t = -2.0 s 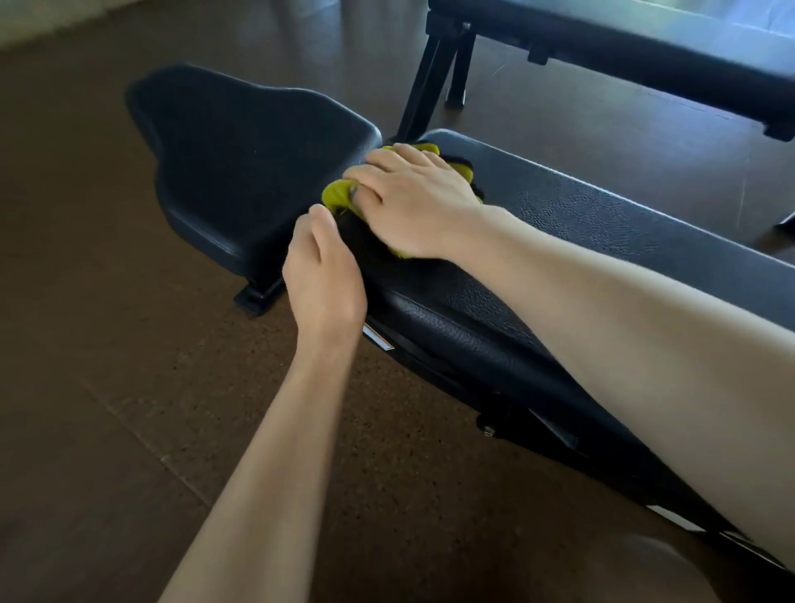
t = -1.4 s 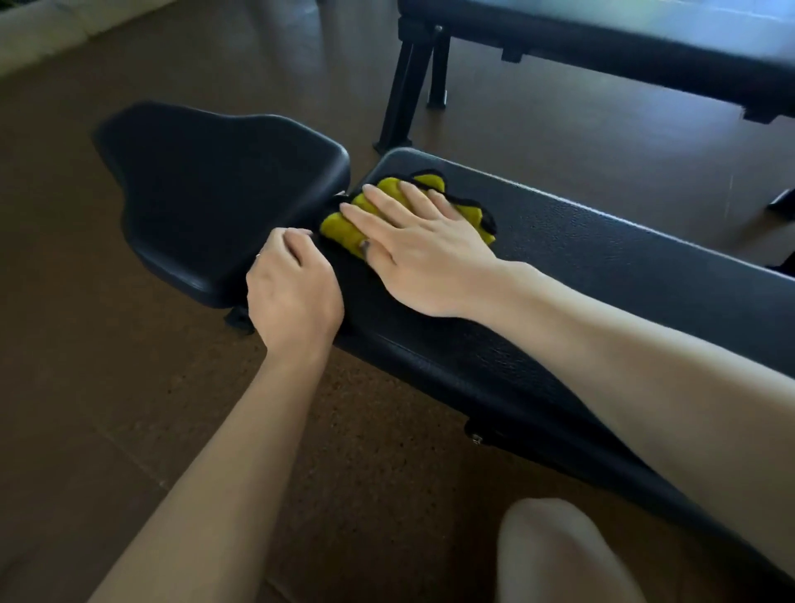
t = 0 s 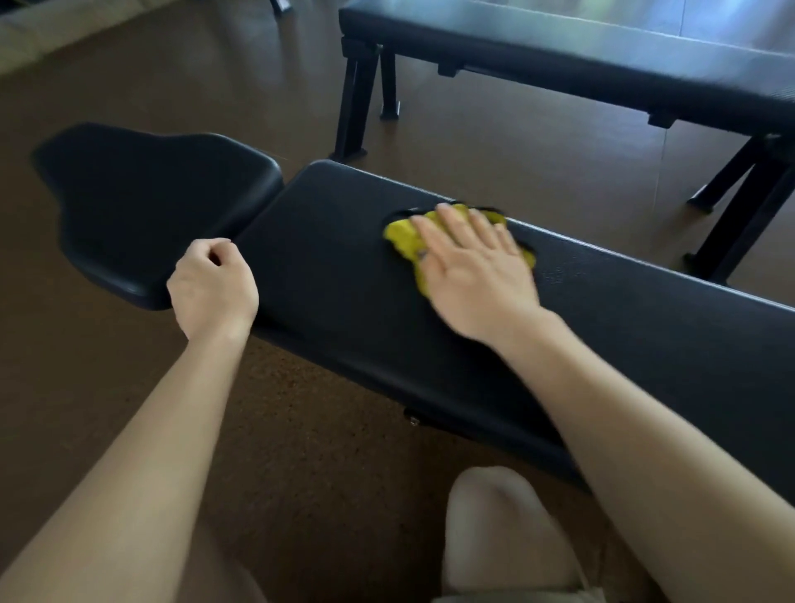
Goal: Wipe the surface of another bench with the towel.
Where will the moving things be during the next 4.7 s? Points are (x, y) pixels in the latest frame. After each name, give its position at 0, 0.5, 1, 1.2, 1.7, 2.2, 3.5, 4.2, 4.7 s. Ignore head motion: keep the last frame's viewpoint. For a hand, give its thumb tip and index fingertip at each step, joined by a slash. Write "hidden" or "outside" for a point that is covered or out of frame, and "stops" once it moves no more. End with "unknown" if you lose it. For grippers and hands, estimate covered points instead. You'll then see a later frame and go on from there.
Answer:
yellow towel with black trim: (457, 246) (418, 301) (302, 261) (279, 225) (254, 140) (138, 146) (100, 217) (106, 227) (152, 195)
left hand: (211, 247)/(227, 243) (213, 246)/(227, 246) (204, 244)/(223, 237) (111, 217)/(131, 205) (58, 204)/(41, 207) (35, 215)/(60, 214) outside/(29, 215) (31, 129)/(47, 139) (40, 146)/(26, 142)
right hand: (428, 250)/(422, 212) (373, 309)/(373, 260) (254, 278)/(252, 230) (232, 237)/(237, 207) (263, 108)/(242, 110) (107, 164)/(87, 139) (93, 260)/(54, 233) (81, 260)/(58, 219) (131, 226)/(117, 187)

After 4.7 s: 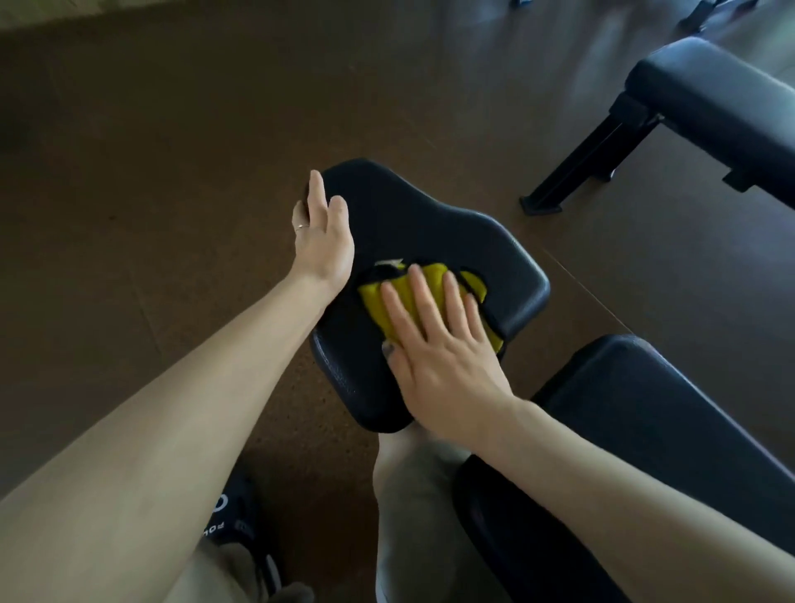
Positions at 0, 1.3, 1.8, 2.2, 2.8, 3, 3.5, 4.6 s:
yellow towel with black trim: (429, 307) (516, 271) (418, 325) (355, 250) (419, 335) (491, 270) (521, 325) (393, 277)
left hand: (332, 193)/(312, 171) (334, 191)/(313, 168) (321, 166)/(322, 182) (249, 193)/(275, 212) (335, 180)/(331, 202) (350, 184)/(322, 209) (360, 213)/(305, 212) (318, 181)/(329, 218)
right hand: (393, 337)/(393, 279) (497, 277)/(537, 260) (368, 353)/(393, 298) (310, 285)/(300, 264) (388, 371)/(406, 309) (457, 290)/(479, 249) (488, 327)/(528, 332) (360, 298)/(356, 244)

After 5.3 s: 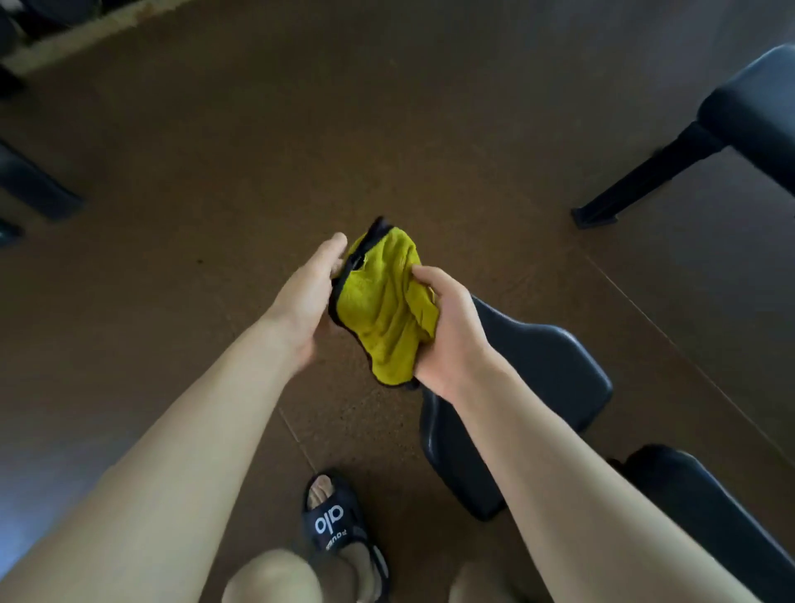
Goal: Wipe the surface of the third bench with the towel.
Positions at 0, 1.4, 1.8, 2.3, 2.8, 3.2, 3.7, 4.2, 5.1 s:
yellow towel with black trim: (384, 302) outside outside outside outside outside outside outside (785, 114)
left hand: (349, 238)/(373, 260) outside outside outside outside outside outside outside outside/(794, 118)
right hand: (407, 271)/(374, 269) outside outside outside outside outside outside outside outside

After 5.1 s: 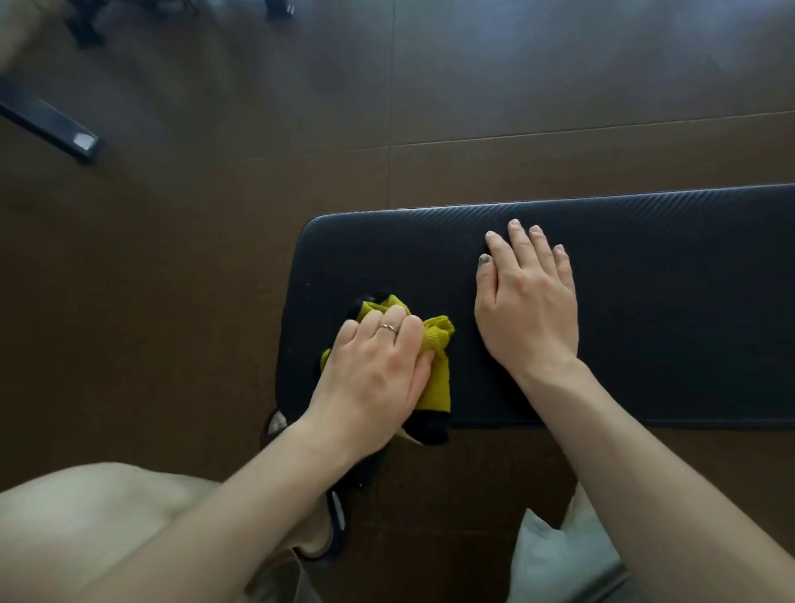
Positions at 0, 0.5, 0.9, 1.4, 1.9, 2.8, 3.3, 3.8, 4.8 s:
yellow towel with black trim: (394, 364) (354, 359) (339, 237) (321, 252) (313, 298) (306, 316) (301, 351) (394, 319) (469, 270)
left hand: (426, 344)/(411, 347) (378, 328)/(363, 333) (339, 204)/(326, 210) (307, 222)/(299, 239) (304, 262)/(293, 278) (289, 287)/(282, 306) (261, 316)/(262, 333) (426, 285)/(403, 290) (509, 245)/(484, 247)
right hand: (490, 258)/(497, 231) (407, 229)/(419, 207) (388, 219)/(394, 199) (383, 218)/(391, 208) (386, 218)/(392, 206) (390, 213)/(397, 215) (406, 248)/(409, 220) (503, 218)/(498, 208) (558, 238)/(557, 211)

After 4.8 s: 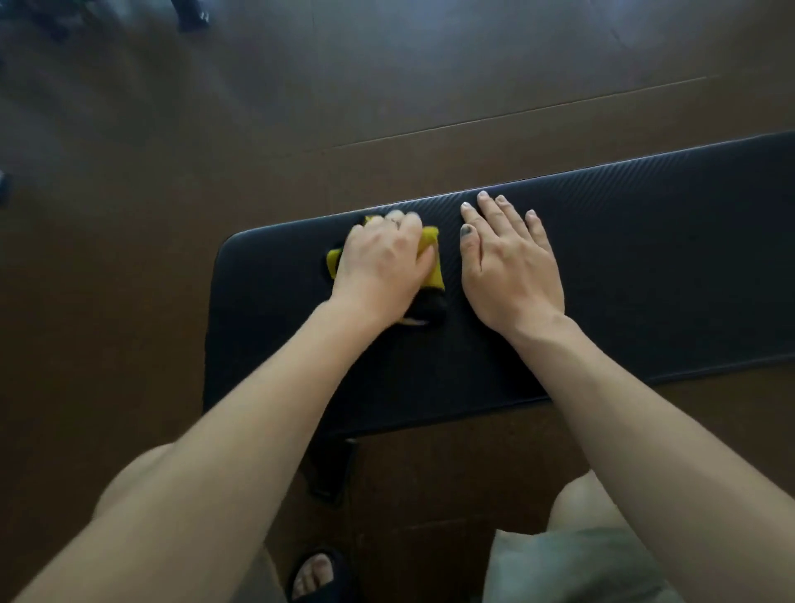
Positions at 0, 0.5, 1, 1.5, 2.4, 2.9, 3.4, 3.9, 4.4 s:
yellow towel with black trim: (394, 267) (419, 219) (429, 249) (460, 296) (450, 227) (487, 358) (465, 380) (477, 315) (512, 248)
left hand: (427, 239)/(407, 243) (453, 185)/(433, 188) (470, 223)/(448, 230) (493, 258)/(471, 269) (481, 183)/(463, 197) (535, 325)/(511, 336) (502, 348)/(478, 360) (513, 272)/(493, 283) (557, 209)/(532, 218)
right hand: (471, 227)/(471, 199) (496, 218)/(498, 209) (517, 179)/(517, 172) (539, 173)/(520, 186) (542, 172)/(520, 183) (544, 167)/(527, 190) (558, 238)/(549, 203) (577, 246)/(557, 219) (635, 215)/(620, 190)

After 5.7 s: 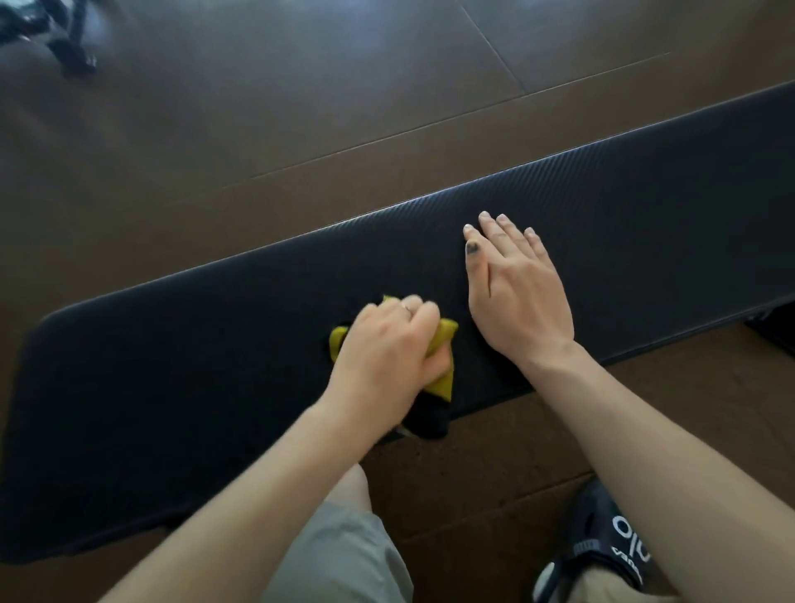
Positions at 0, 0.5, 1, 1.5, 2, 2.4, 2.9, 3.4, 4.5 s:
yellow towel with black trim: (400, 363) (381, 266) (438, 247) (490, 239) (522, 281) (529, 237) (526, 225) (617, 285) (670, 318)
left hand: (441, 331)/(421, 338) (412, 233)/(392, 240) (477, 218)/(459, 224) (526, 206)/(508, 214) (562, 243)/(548, 254) (554, 196)/(540, 211) (542, 176)/(534, 192) (648, 246)/(625, 255) (695, 282)/(684, 301)
right hand: (474, 244)/(473, 223) (474, 239)/(472, 221) (553, 229)/(545, 210) (595, 255)/(588, 217) (582, 180)/(571, 152) (576, 163)/(559, 140) (582, 158)/(558, 138) (597, 141)/(565, 137) (655, 131)/(628, 124)

